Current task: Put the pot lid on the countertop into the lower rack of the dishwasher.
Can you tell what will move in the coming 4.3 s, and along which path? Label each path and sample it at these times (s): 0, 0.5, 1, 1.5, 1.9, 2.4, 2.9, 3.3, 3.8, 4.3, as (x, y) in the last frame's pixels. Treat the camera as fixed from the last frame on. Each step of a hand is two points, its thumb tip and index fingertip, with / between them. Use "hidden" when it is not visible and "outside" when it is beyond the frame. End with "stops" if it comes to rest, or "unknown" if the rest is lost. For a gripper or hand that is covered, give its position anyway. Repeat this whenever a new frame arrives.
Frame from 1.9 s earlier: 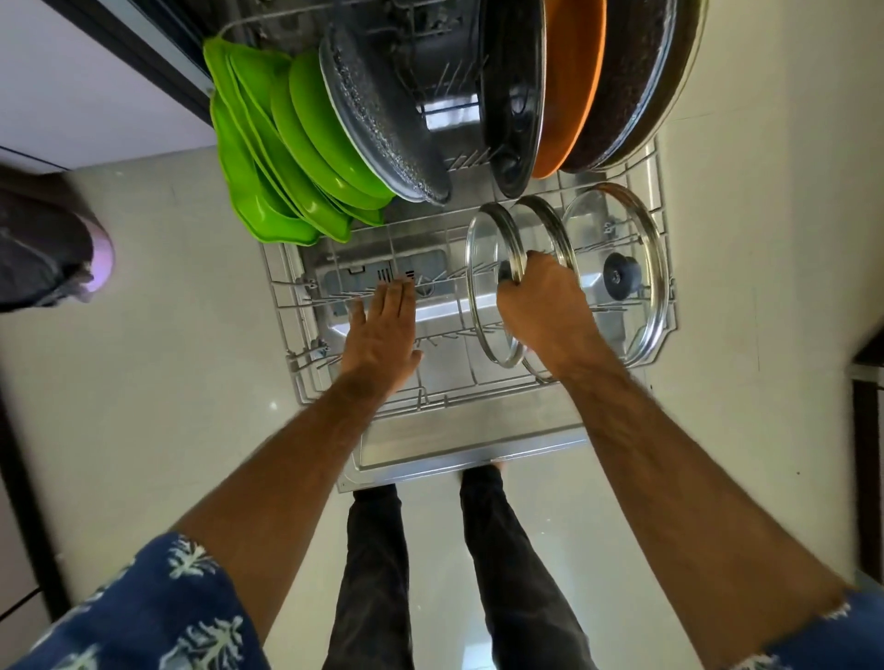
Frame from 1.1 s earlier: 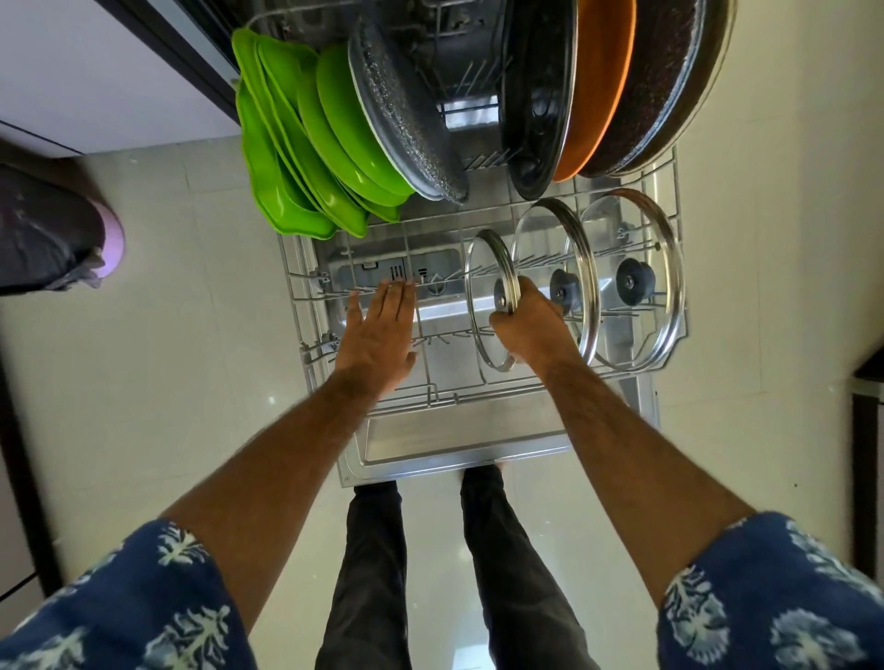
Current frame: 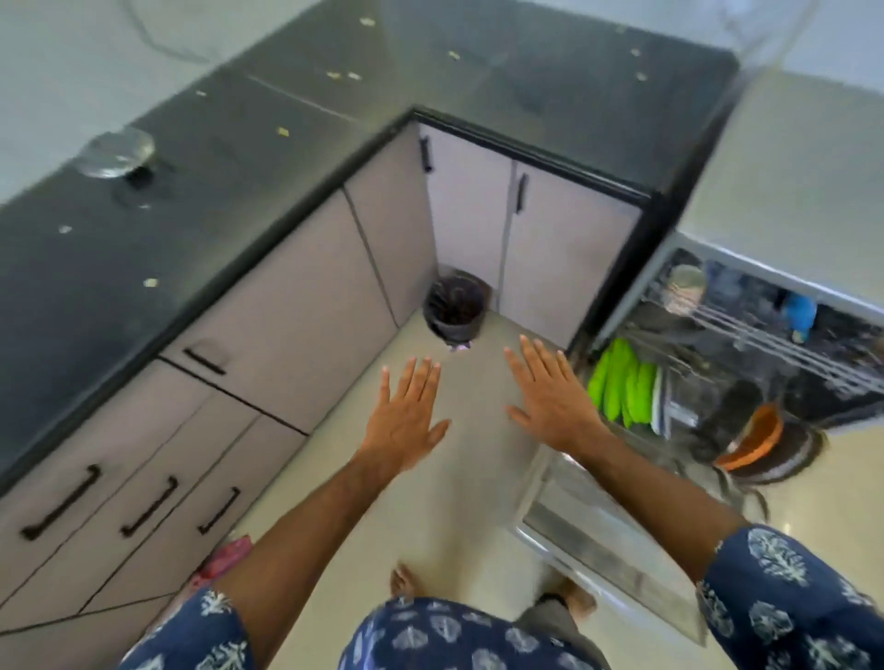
small glass pot lid: (115, 152) (115, 152) (115, 152) (115, 152) (129, 156) (264, 237) (462, 501) (579, 559) (643, 502) (642, 482)
left hand: (448, 417)/(433, 362) (214, 322)/(174, 277) (143, 264)/(104, 242) (131, 248)/(111, 232) (131, 248)/(111, 231) (167, 237)/(177, 222) (443, 458)/(471, 444) (606, 526)/(641, 528) (597, 473)/(605, 467) (598, 475)/(611, 440)
right hand: (510, 416)/(514, 355) (280, 294)/(269, 240) (193, 206)/(189, 175) (142, 155)/(170, 165) (154, 164)/(152, 157) (274, 265)/(273, 233) (459, 520)/(478, 514) (618, 561)/(606, 552) (671, 487)/(674, 493) (665, 474)/(674, 466)

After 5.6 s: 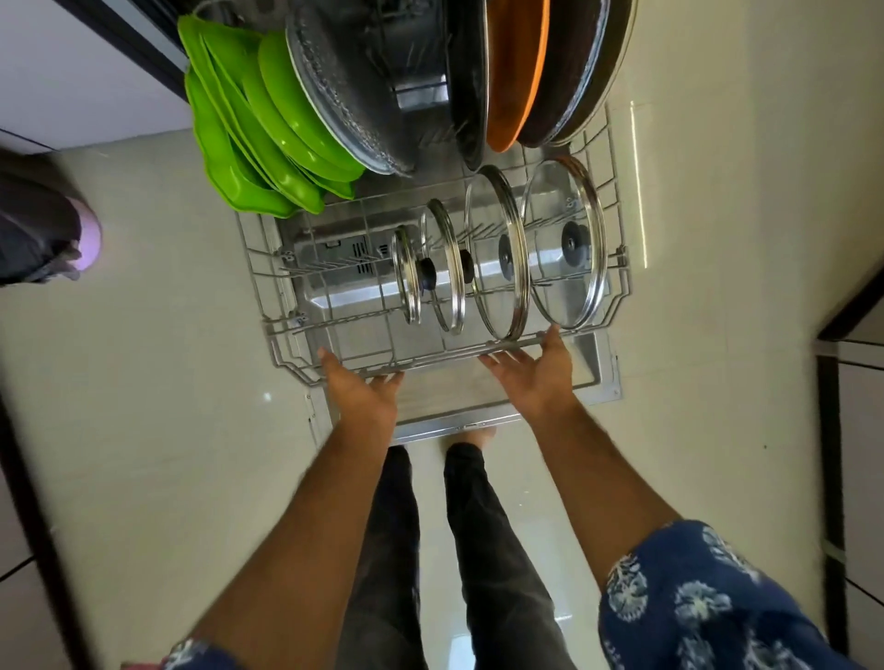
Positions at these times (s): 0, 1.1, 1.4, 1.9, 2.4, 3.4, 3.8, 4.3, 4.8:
wire dishwasher rack with plates and lids: (421, 193) (405, 138) (414, 152) (418, 155) (413, 156) (414, 159) (433, 112) (405, 65) (399, 45)
left hand: (328, 346)/(345, 357) (333, 320)/(334, 317) (363, 341)/(363, 336) (367, 342)/(358, 342) (271, 346)/(251, 361) (236, 254)/(248, 243) (266, 244)/(269, 227) (229, 166)/(236, 159) (243, 181)/(204, 173)
right hand: (541, 328)/(528, 332) (477, 304)/(489, 295) (499, 313)/(511, 302) (509, 314)/(509, 306) (559, 323)/(560, 310) (582, 199)/(587, 169) (622, 90)/(611, 78) (587, 100)/(583, 67) (600, 131)/(619, 108)

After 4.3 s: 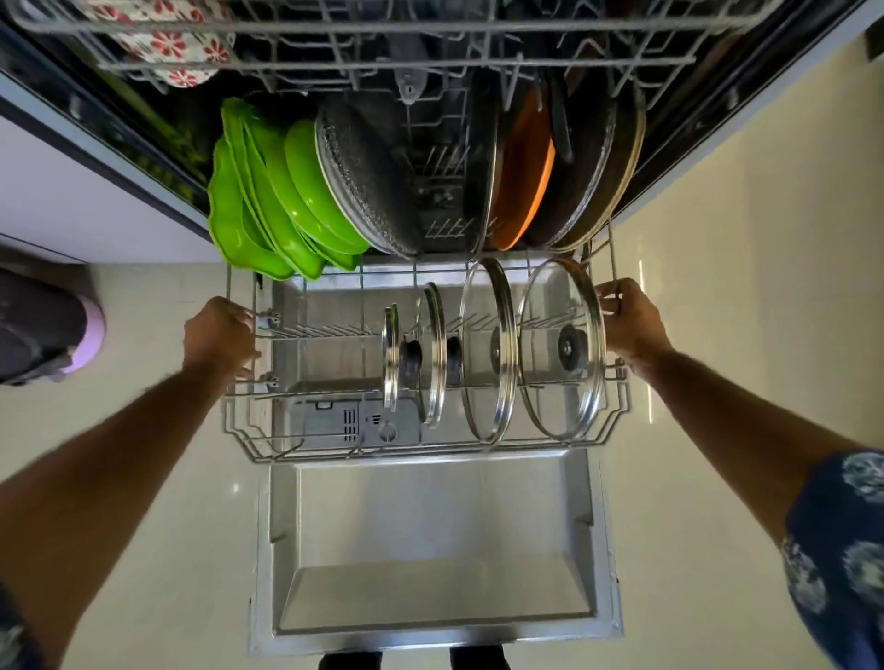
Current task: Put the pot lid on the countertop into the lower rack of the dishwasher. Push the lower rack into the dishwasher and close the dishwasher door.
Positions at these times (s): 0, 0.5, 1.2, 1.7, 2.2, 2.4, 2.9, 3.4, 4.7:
wire dishwasher rack with plates and lids: (425, 273) (420, 271) (417, 237) (414, 144) (410, 126) (412, 131) (412, 131) hidden hidden
stainless steel dishwasher door: (435, 463) (435, 463) (435, 463) (435, 463) (435, 463) (435, 463) (435, 463) (432, 459) (452, 144)
left hand: (235, 331)/(244, 324) (241, 357)/(205, 343) (344, 415)/(339, 399) (354, 296)/(353, 287) (346, 249)/(337, 235) (354, 288)/(352, 267) (383, 646)/(392, 635) (334, 632)/(363, 611) unknown
right hand: (599, 324)/(597, 294) (610, 365)/(631, 343) (471, 399)/(495, 387) (475, 271)/(484, 268) (474, 221)/(471, 217) (477, 264)/(487, 254) (502, 636)/(482, 635) (530, 639)/(487, 610) unknown

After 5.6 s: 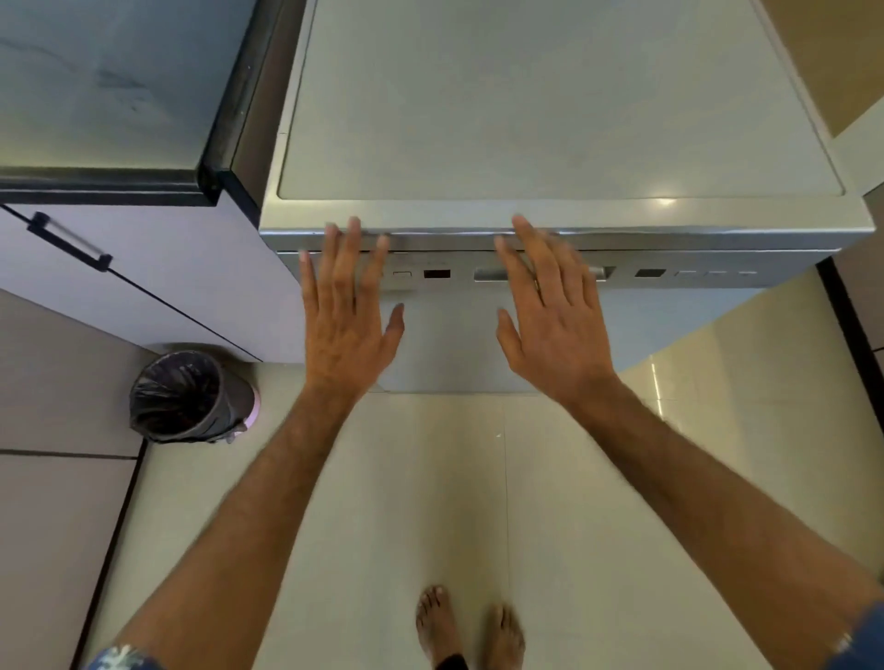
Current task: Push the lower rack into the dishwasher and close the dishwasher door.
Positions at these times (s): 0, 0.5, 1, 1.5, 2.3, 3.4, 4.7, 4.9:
stainless steel dishwasher door: (518, 318) (519, 344) stops
left hand: (395, 299)/(370, 235) (392, 257)/(345, 199) (352, 262)/(349, 216) (340, 293)/(327, 235) (354, 286)/(327, 229) (373, 260)/(325, 219) (373, 288)/(327, 222) (370, 309)/(329, 222)
right hand: (510, 303)/(515, 231) (457, 255)/(487, 196) (455, 265)/(492, 208) (467, 256)/(492, 212) (467, 250)/(497, 204) (471, 255)/(497, 205) (476, 275)/(495, 206) (486, 301)/(494, 212)

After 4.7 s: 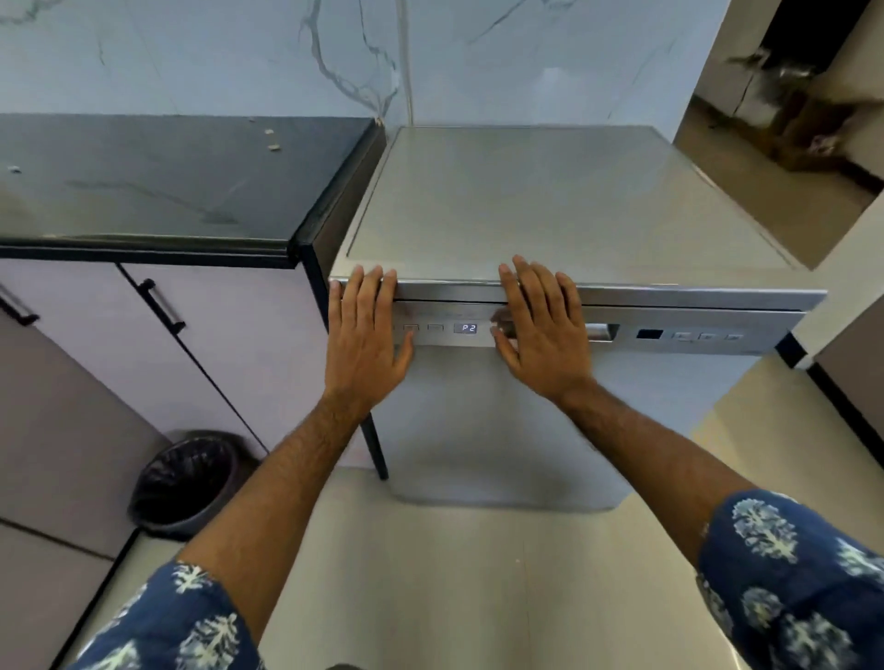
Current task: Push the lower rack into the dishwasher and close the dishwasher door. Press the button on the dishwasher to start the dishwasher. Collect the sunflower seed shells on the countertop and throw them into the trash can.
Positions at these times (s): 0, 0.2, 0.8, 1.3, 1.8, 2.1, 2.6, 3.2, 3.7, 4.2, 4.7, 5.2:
left hand: (411, 332)/(383, 274) (409, 341)/(386, 270) (355, 284)/(328, 196) (178, 171)/(162, 116) (117, 128)/(115, 94) (148, 144)/(151, 132) (170, 168)/(168, 159) (164, 158)/(166, 150) stops
right hand: (498, 323)/(514, 264) (507, 340)/(513, 267) (504, 282)/(499, 194) (320, 160)/(315, 97) (231, 112)/(238, 82) (239, 128)/(244, 112) (268, 138)/(267, 142) (261, 96)/(251, 93) (260, 125)/(265, 125) (254, 110)/(258, 106) (251, 102)/(249, 112) (251, 106)/(257, 115)

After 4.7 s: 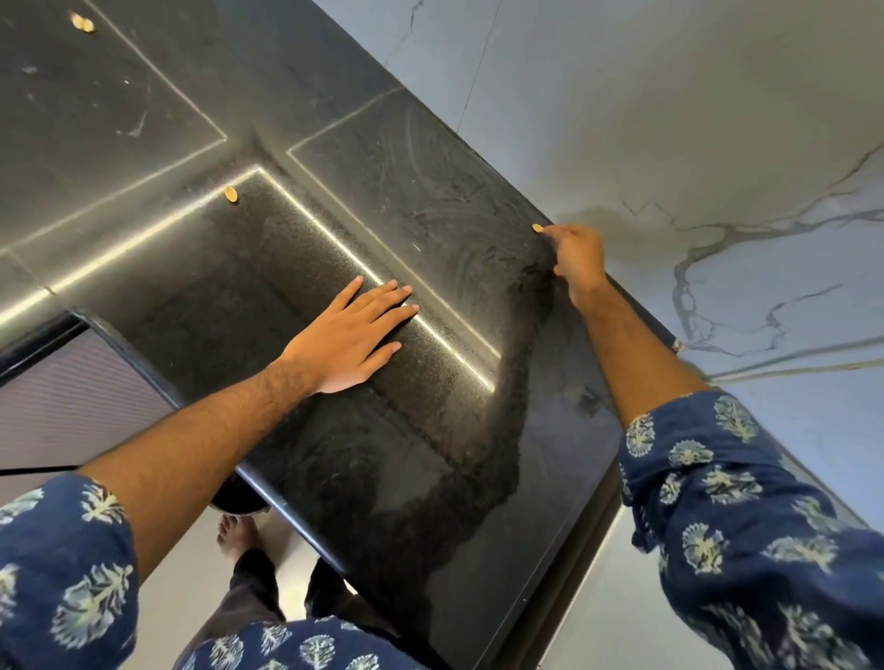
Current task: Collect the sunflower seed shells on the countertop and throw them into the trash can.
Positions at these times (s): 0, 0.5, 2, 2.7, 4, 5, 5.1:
sunflower seed shell: outside outside outside outside (40, 62) hidden hidden
left hand: (396, 341)/(412, 301) (394, 341)/(409, 301) outside/(11, 189) outside outside (77, 18)/(67, 4) (80, 20)/(72, 7)
right hand: (552, 237)/(540, 241) (548, 234)/(546, 244) (142, 209)/(125, 207) outside (10, 47)/(22, 57) (77, 13)/(92, 15) (85, 14)/(94, 17)

